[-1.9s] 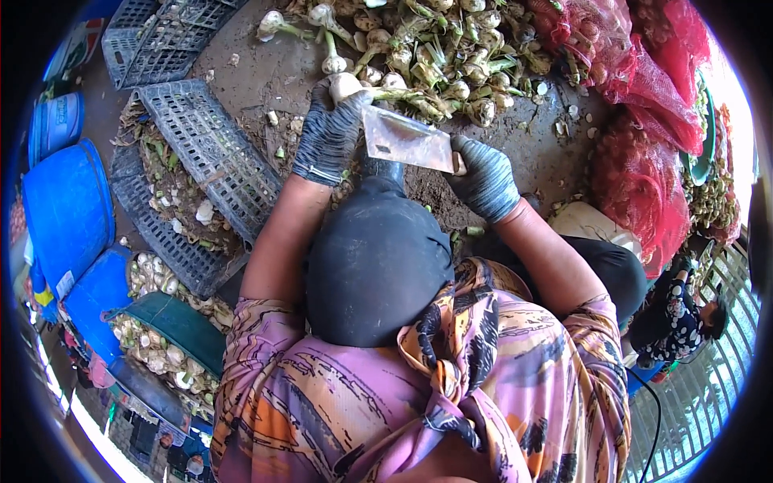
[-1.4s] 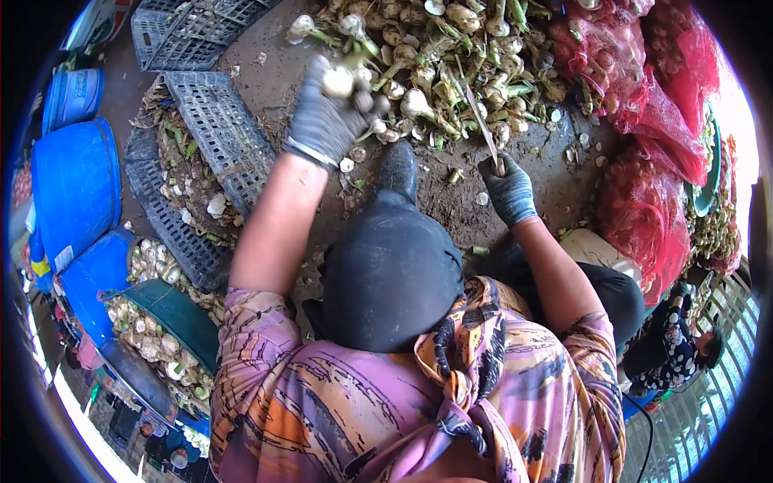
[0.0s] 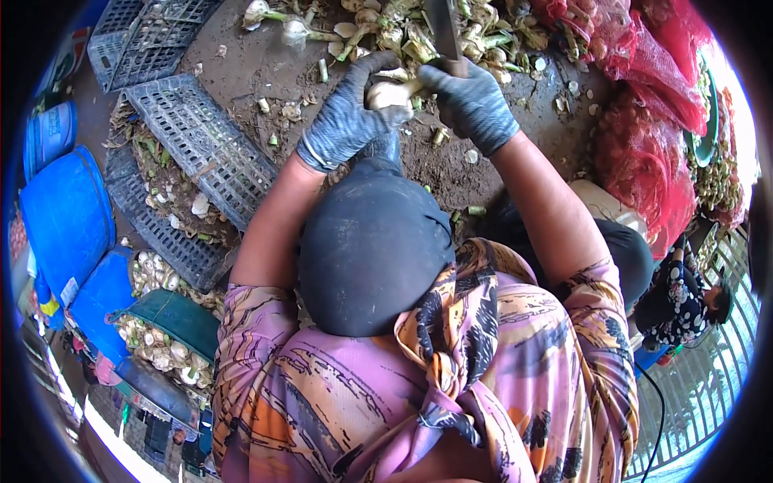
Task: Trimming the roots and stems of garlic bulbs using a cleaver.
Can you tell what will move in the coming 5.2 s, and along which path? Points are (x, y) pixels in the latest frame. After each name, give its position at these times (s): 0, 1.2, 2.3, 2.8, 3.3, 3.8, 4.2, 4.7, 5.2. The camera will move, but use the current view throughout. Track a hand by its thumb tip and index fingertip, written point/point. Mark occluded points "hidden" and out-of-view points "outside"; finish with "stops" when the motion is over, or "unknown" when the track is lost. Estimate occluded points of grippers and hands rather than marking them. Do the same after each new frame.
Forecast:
metal cleaver: (443, 27) (474, 61) (382, 80) (449, 23) (383, 100) (380, 122) (466, 51) (465, 51) (450, 76)
garlic bulb with stem: (294, 30) (294, 30) (333, 66) (388, 75) (387, 69) (392, 84) (394, 92) (198, 2) hidden
left hand: (417, 113)/(403, 62) (421, 131)/(403, 86) (359, 73)/(351, 57) (417, 86)/(396, 45) (402, 91)/(391, 59) (411, 120)/(398, 71) (425, 127)/(407, 72) (195, 7)/outside (280, 26)/(281, 8)
right hand: (423, 82)/(432, 76) (507, 98)/(511, 98) (433, 111)/(442, 99) (435, 90)/(444, 83) (447, 129)/(449, 102) (452, 130)/(449, 115) (500, 89)/(505, 85) (494, 92)/(504, 88) (481, 114)/(489, 103)

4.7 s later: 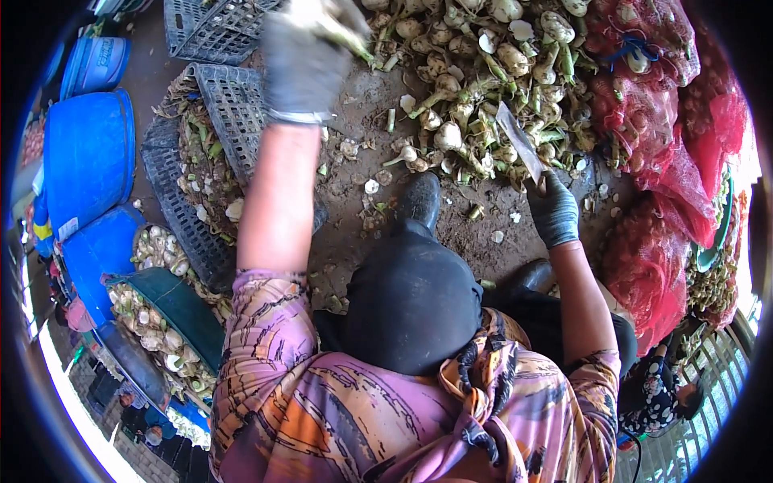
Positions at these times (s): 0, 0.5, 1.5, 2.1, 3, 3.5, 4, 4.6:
metal cleaver: (518, 140) (498, 161) (546, 120) (439, 183) (442, 174) (510, 177) (515, 163) (462, 137)
garlic bulb with green stem: (343, 43) (335, 41) (483, 149) (466, 150) (461, 155) (440, 135) hidden hidden
left hand: (306, 18)/(342, 2) (355, 60)/(361, 41) (474, 189)/(480, 122) (465, 172)/(474, 140) (472, 192)/(465, 145) (465, 162)/(435, 113) (386, 0)/(392, 5) (438, 138)/(439, 108)
right hand: (534, 186)/(543, 183) (517, 203)/(526, 194) (518, 163)/(501, 181) (503, 218)/(506, 201) (494, 221)/(501, 208) (517, 219)/(525, 216) (514, 208)/(524, 204) (492, 189)/(502, 178)

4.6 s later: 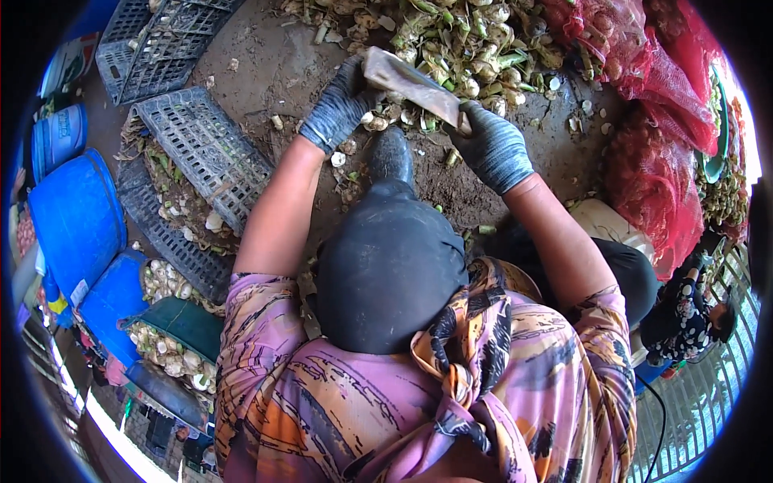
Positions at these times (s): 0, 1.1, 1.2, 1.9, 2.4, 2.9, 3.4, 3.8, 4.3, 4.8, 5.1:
metal cleaver: (412, 87) (482, 71) (452, 83) (469, 121) (445, 111) (388, 116) (410, 131) (465, 85) (403, 124) (456, 90) (435, 114)
garlic bulb with stem: (372, 75) (394, 107) (391, 100) (270, 32) hidden hidden hidden hidden hidden hidden hidden
garlic bulb with stem: hidden hidden hidden hidden (367, 77) (384, 86) (400, 106) (384, 107) (350, 96) hidden hidden
left hand: (389, 94)/(383, 65) (431, 145)/(404, 84) (430, 135)/(398, 77) (245, 30)/(290, 2) (379, 90)/(359, 63) (405, 113)/(395, 73) (418, 141)/(412, 99) (421, 137)/(396, 89) (365, 101)/(388, 88) (220, 15)/outside (362, 126)/(360, 103)
right hand: (458, 131)/(466, 117) (516, 118)/(517, 107) (498, 127)/(500, 115) (466, 162)/(474, 157) (463, 161)/(471, 156) (450, 144)/(453, 131) (467, 140)/(465, 131) (501, 125)/(504, 115) (447, 164)/(450, 147) (471, 144)/(480, 142) (460, 160)/(471, 148)

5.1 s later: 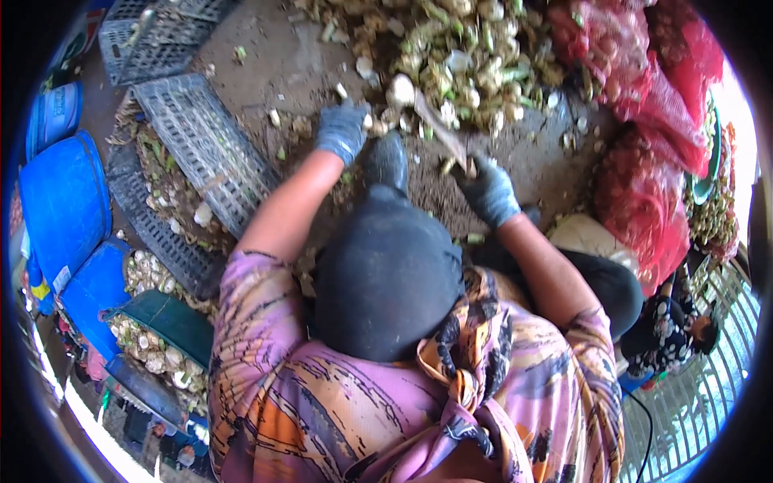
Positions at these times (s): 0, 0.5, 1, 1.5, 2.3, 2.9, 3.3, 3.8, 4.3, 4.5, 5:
metal cleaver: (440, 128) (496, 163) (498, 148) (712, 267) (596, 154) (412, 123) (441, 62) (453, 83) (449, 100) (484, 98) (402, 151)
small garlic bulb: (364, 120) (372, 67) (379, 99) (681, 233) hidden hidden hidden hidden hidden hidden hidden
white garlic bulb with stem: (400, 91) (400, 91) (400, 91) (398, 92) (397, 94) (404, 107) (410, 119) (418, 107) (421, 127) (413, 115) (416, 112)
left hand: (367, 133)/(368, 111) (378, 80)/(377, 72) (353, 97)/(355, 79) (649, 201)/(654, 173) (398, 110)/(403, 91) (418, 144)/(420, 127) (434, 148)/(425, 103) (439, 144)/(426, 87) (441, 171)/(434, 111) (444, 161)/(426, 98) (430, 140)/(422, 97)
right hand: (459, 175)/(471, 164) (483, 215)/(491, 209) (476, 189)/(482, 190) (683, 290)/(675, 269) (550, 207)/(548, 204) (457, 162)/(468, 146) (443, 125)/(459, 122) (458, 143)/(464, 141) (499, 141)/(503, 136) (517, 147)/(521, 140) (473, 172)/(471, 156)

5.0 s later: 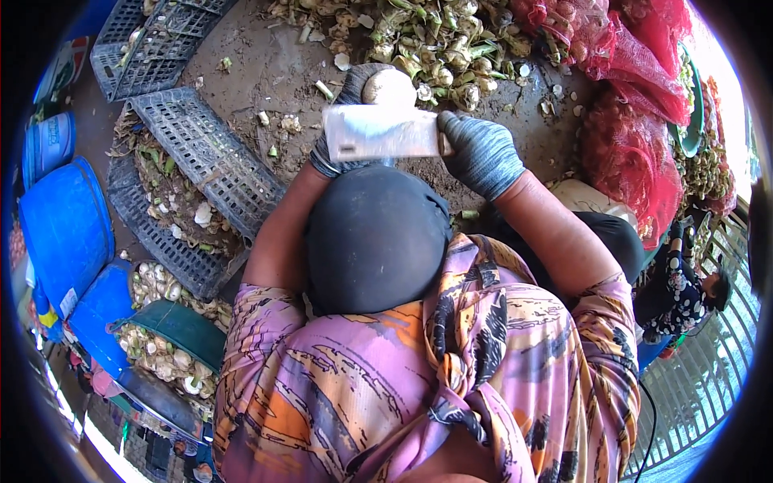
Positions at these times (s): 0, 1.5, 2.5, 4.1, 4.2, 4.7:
metal cleaver: (380, 132) (463, 87) (352, 99) (448, 94) (439, 92) (411, 102)
garlic bulb with stem: hidden hidden (344, 75) (213, 20) (213, 20) hidden
left hand: (406, 115)/(392, 74) (370, 110)/(369, 89) (365, 100)/(351, 60) (225, 24)/(287, 15) (189, 14)/outside (368, 77)/(345, 68)
right hand: (455, 142)/(451, 127) (482, 127)/(489, 124) (421, 125)/(422, 106) (464, 144)/(470, 140) (460, 141)/(467, 137) (442, 142)/(451, 128)

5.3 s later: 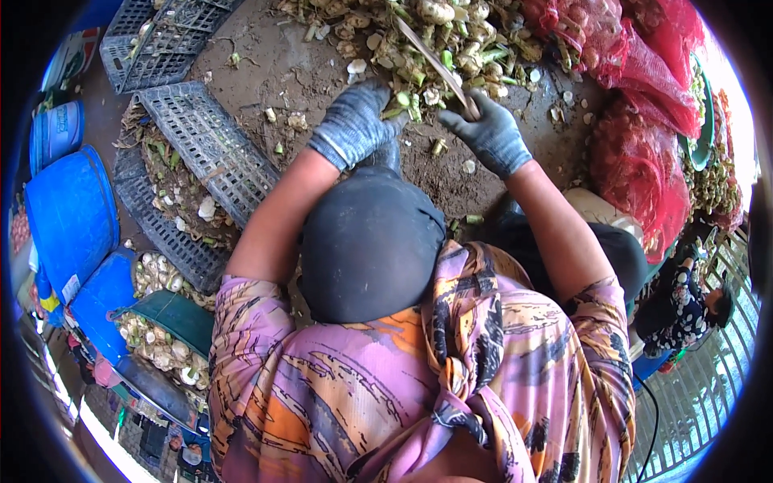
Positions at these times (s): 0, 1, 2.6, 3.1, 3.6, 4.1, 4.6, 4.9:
metal cleaver: (431, 60) (382, 122) (381, 108) (510, 44) (411, 120) (414, 88) (483, 88) (484, 93)
large garlic bulb with green stem: (384, 103) (404, 86) (408, 70) (408, 104) (359, 59) (360, 93) outside hidden
left hand: (408, 122)/(398, 102) (410, 113)/(407, 69) (415, 91)/(416, 51) (433, 153)/(425, 77) (396, 85)/(363, 38) (341, 80)/(387, 79) outside (400, 76)/(404, 72)
right hand: (441, 120)/(459, 101) (455, 143)/(456, 127) (457, 125)/(457, 114) (525, 86)/(532, 85) (465, 144)/(466, 136) (441, 131)/(448, 121) (480, 128)/(488, 131) (482, 132)/(492, 135)

